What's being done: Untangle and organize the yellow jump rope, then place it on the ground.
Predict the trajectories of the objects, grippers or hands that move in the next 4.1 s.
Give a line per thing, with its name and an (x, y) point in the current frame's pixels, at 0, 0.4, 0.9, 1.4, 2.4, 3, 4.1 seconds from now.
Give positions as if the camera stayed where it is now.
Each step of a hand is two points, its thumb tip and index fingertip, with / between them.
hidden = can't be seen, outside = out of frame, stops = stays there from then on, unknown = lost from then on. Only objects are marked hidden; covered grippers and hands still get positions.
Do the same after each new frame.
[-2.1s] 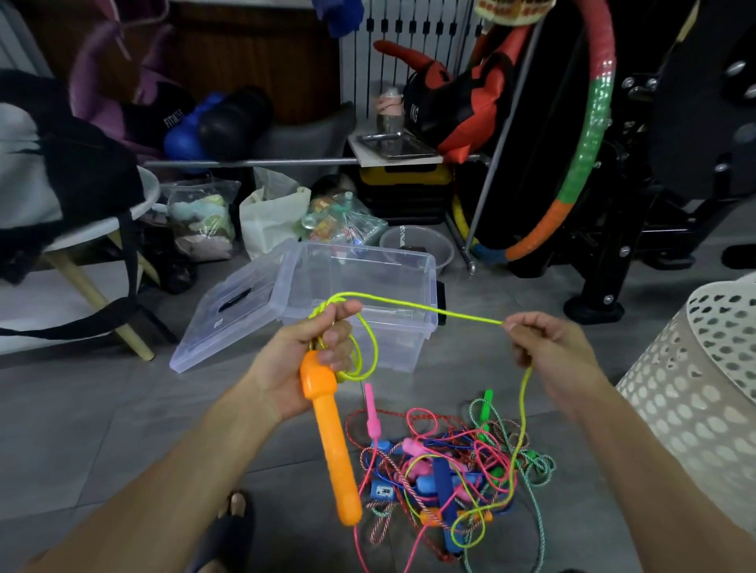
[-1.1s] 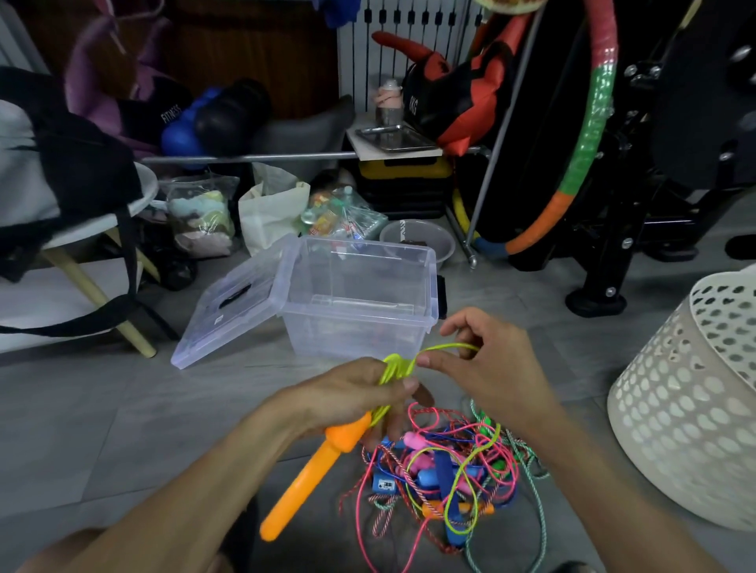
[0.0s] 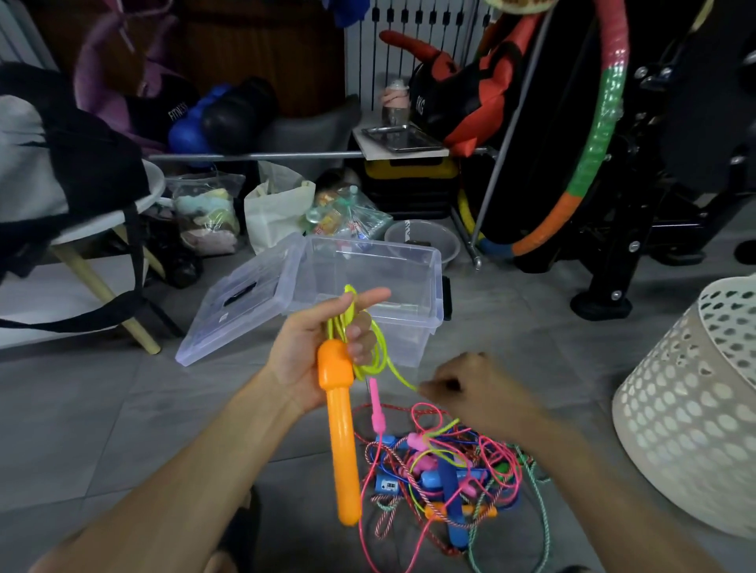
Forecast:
yellow jump rope with orange handles: (348, 352) (349, 348) (384, 395) (364, 353) (346, 344) (377, 369) (372, 370)
left hand: (364, 302)/(395, 298) (372, 323)/(375, 296) (421, 386)/(429, 384) (373, 318)/(371, 332) (356, 304)/(372, 305) (418, 364)/(400, 404) (400, 363)/(388, 381)
right hand: (419, 384)/(457, 403) (412, 406)/(385, 396) (424, 365)/(447, 354) (478, 358)/(479, 338) (389, 408)/(381, 409) (429, 365)/(437, 346) (481, 326)/(475, 332)

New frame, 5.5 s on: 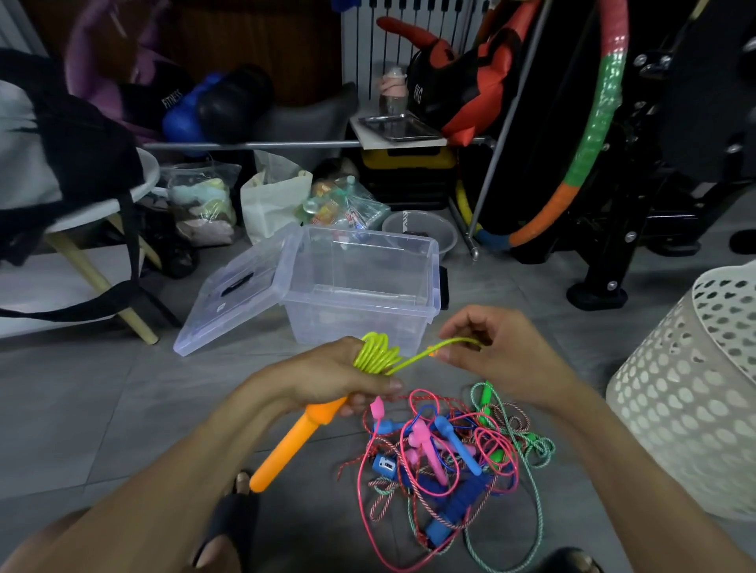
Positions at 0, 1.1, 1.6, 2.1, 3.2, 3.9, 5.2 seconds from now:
yellow jump rope with orange handles: (372, 360) (403, 384) (406, 383) (395, 386) (399, 406) (400, 379) (397, 362)
left hand: (404, 388)/(392, 401) (398, 387)/(386, 376) (417, 363)/(402, 375) (398, 355)/(393, 383) (405, 371)/(392, 412) (397, 345)/(402, 355) (402, 365)/(390, 351)
right hand: (434, 356)/(440, 343) (421, 364)/(418, 367) (426, 370)/(414, 367) (429, 377)/(419, 347) (468, 318)/(463, 327) (420, 334)/(409, 359) (486, 317)/(492, 321)

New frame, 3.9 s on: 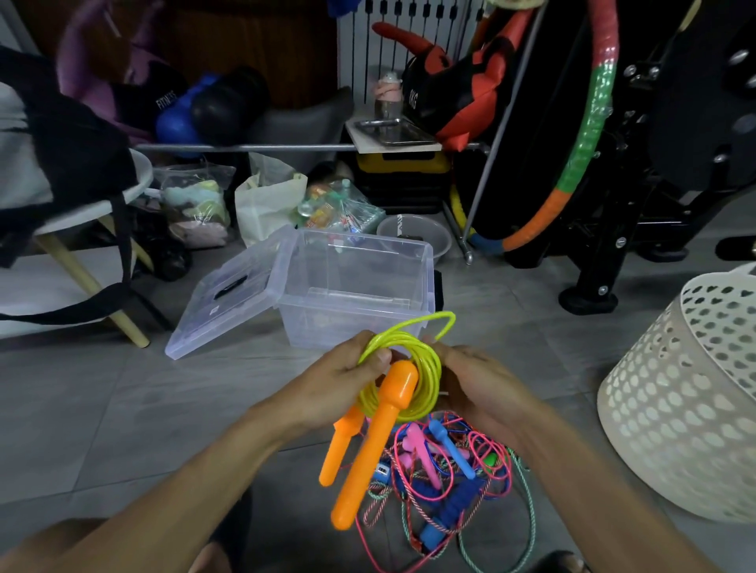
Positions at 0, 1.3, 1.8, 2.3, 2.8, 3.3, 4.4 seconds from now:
yellow jump rope with orange handles: (396, 384) (394, 368) (405, 372) (404, 365) (395, 372) (388, 358) (338, 388)
left hand: (393, 350)/(398, 360) (398, 370)/(386, 356) (403, 379)/(404, 366) (401, 362)/(393, 352) (386, 345)/(387, 346) (378, 335)/(373, 341) (333, 369)/(331, 383)
right hand: (415, 339)/(404, 363) (480, 323)/(487, 326) (455, 327)/(478, 278) (458, 324)/(479, 284) (427, 339)/(403, 363) (379, 393)/(388, 355) (378, 352)/(368, 351)

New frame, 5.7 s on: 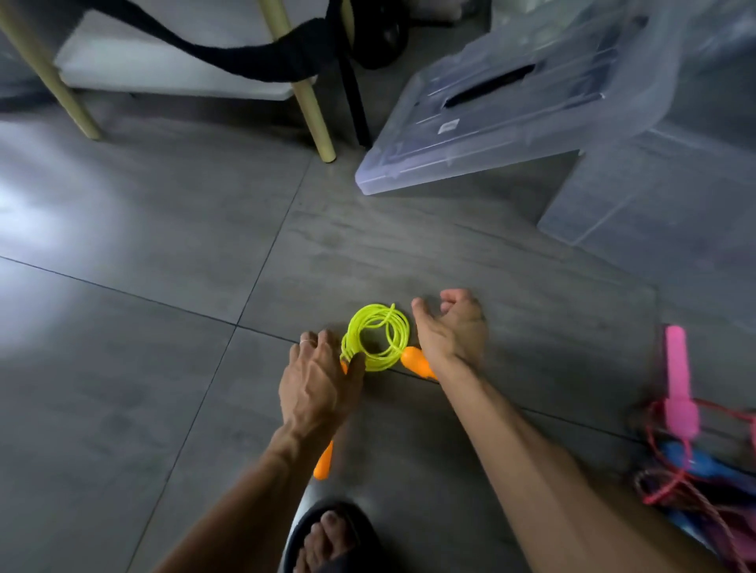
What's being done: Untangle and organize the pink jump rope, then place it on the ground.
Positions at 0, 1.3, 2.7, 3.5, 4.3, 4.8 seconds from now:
pink jump rope: (680, 413) outside hidden hidden hidden hidden
left hand: (362, 350)/(337, 342) (735, 539)/(675, 481) unknown
right hand: (419, 295)/(442, 294) outside unknown

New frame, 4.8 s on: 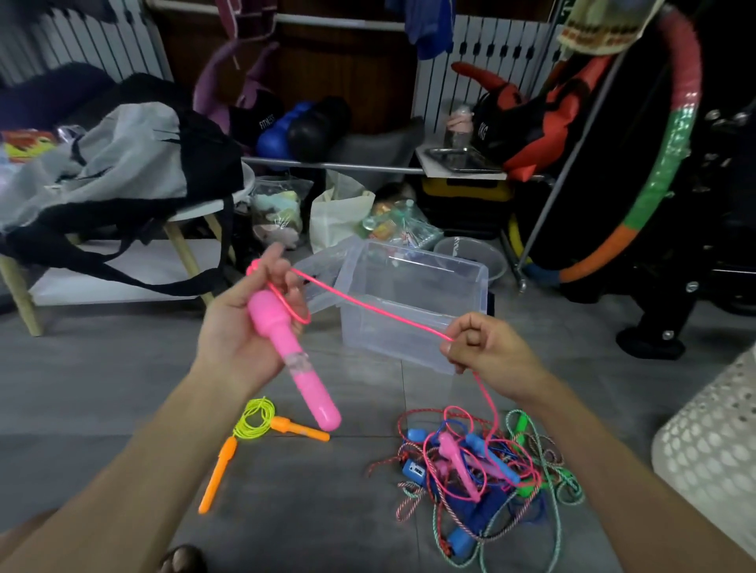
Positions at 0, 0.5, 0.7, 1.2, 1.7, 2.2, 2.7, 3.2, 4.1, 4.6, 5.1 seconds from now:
pink jump rope: (289, 317) (332, 366) (364, 401) (344, 363) (301, 342) (318, 356) (387, 411) (302, 326) (375, 392) (346, 360) (332, 356)
left hand: (280, 268)/(294, 243) (356, 332)/(362, 294) (381, 394)/(407, 367) (353, 317)/(349, 339) (292, 283)/(303, 298) (337, 320)/(330, 289) (430, 411)/(429, 425) (305, 272)/(322, 286) (405, 361)/(414, 395) (360, 299)/(351, 328) (351, 322)/(371, 299)
right hand: (440, 347)/(444, 341) (382, 383)/(382, 394) (410, 367)/(401, 362) (419, 357)/(422, 335) (457, 313)/(449, 339) (395, 411)/(373, 411) (401, 372)/(431, 352) (478, 308)/(480, 314) (416, 338)/(415, 340) (439, 352)/(442, 338) (435, 372)/(445, 392)

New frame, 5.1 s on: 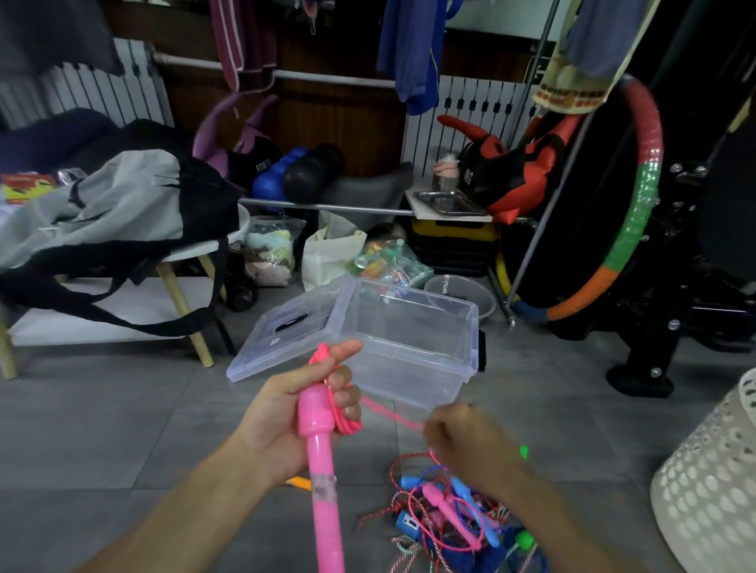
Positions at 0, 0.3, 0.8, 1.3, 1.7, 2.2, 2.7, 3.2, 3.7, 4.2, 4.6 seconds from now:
pink jump rope: (327, 405) (348, 414) (379, 466) (317, 401) (325, 415) (329, 401) (390, 470) (319, 394) (343, 409) (341, 413) (387, 477)
left hand: (349, 374)/(367, 348) (375, 390)/(386, 374) (414, 428)/(425, 468) (343, 361)/(340, 374) (349, 350)/(342, 388) (349, 361)/(349, 360) (434, 477)/(426, 481) (332, 355)/(352, 348) (367, 382)/(380, 369) (372, 398)/(377, 403) (423, 425)/(429, 481)
right hand: (430, 419)/(441, 440) (381, 470)/(373, 474) (409, 422)/(432, 417) (471, 396)/(469, 378) (453, 364)/(459, 397) (376, 458)/(368, 463) (412, 411)/(419, 392) (476, 396)/(478, 388) (446, 404)/(452, 429) (446, 427)/(444, 422) (424, 407)/(438, 413)

